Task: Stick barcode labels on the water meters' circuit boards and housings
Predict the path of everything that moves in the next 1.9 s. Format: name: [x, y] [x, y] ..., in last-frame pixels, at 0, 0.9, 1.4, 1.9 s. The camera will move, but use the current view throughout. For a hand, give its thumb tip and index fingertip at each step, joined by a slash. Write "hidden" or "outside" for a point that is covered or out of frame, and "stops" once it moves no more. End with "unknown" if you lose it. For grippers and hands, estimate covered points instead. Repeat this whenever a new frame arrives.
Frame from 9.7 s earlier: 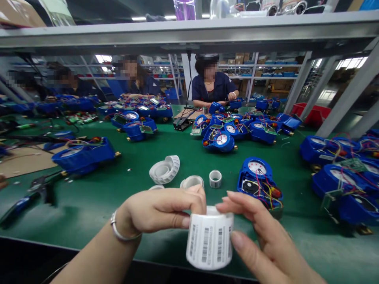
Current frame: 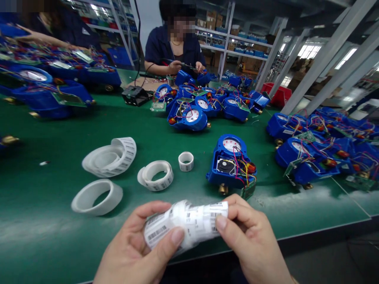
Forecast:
right hand: [216, 221]/[216, 239] [210, 226]/[207, 230] [217, 215]/[210, 218] [217, 211]/[214, 219]

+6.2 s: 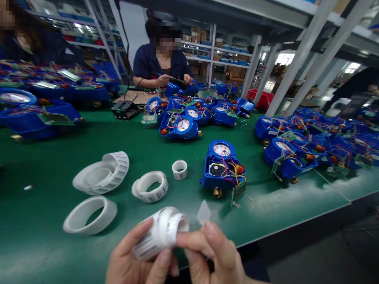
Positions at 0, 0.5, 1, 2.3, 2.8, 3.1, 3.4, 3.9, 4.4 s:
wide roll of barcode labels: [161, 233] [161, 208] [160, 193] stops
white barcode label: [204, 213] [275, 177] hidden [254, 166] [255, 165] [255, 164] [254, 165] [251, 182] [211, 178]
green circuit board: [239, 193] [239, 193] [249, 170] [247, 151] [246, 151] [245, 151] [244, 151] [251, 143] [246, 142]
right hand: [197, 251]/[218, 232] [233, 205]/[275, 184] [265, 170]/[293, 155] [258, 163]/[266, 170] [259, 165]/[270, 169] [259, 166]/[272, 169] [257, 166]/[270, 169] [254, 179]/[258, 183] [216, 198]/[225, 186]

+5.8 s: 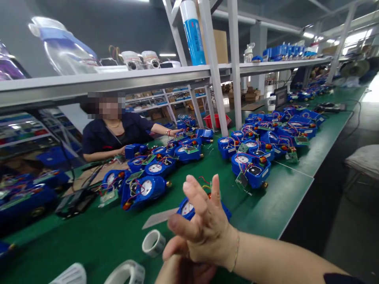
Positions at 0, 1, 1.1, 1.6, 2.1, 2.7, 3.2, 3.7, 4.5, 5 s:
blue water meter: [195, 207] [201, 223] [200, 223] [202, 222] [202, 221] [202, 221] [201, 220] [198, 218] [207, 207] [208, 168]
white barcode label: [160, 219] [200, 227] [200, 226] [203, 225] [202, 224] [202, 222] [200, 221] [197, 218] hidden hidden
left hand: [198, 232]/[199, 225] [187, 216]/[197, 218] [188, 215]/[197, 217] [188, 215]/[200, 215] [188, 215]/[199, 214] [188, 216]/[198, 214] [187, 216]/[199, 214] [183, 215]/[198, 214] [202, 215]/[203, 214] [201, 169]/[204, 172]
right hand: [160, 251]/[166, 217] [205, 221]/[208, 225] [206, 220]/[207, 223] [209, 218]/[210, 223] [208, 217]/[209, 222] [208, 216]/[209, 221] [205, 224]/[209, 204] [204, 209]/[216, 184] [242, 216]/[241, 198] [271, 193]/[277, 185]

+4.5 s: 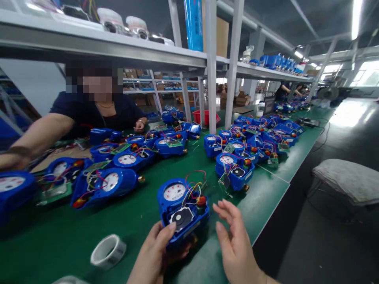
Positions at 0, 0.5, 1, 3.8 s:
blue water meter: [182, 211] [190, 167] [198, 163] hidden
blue water meter: [233, 171] [233, 171] [231, 166] [167, 209]
left hand: [175, 222]/[177, 220] [182, 167]/[184, 171] [190, 162]/[192, 165] outside
right hand: [221, 224]/[222, 204] [252, 198]/[258, 190] [236, 182]/[247, 163] [181, 189]/[181, 191]

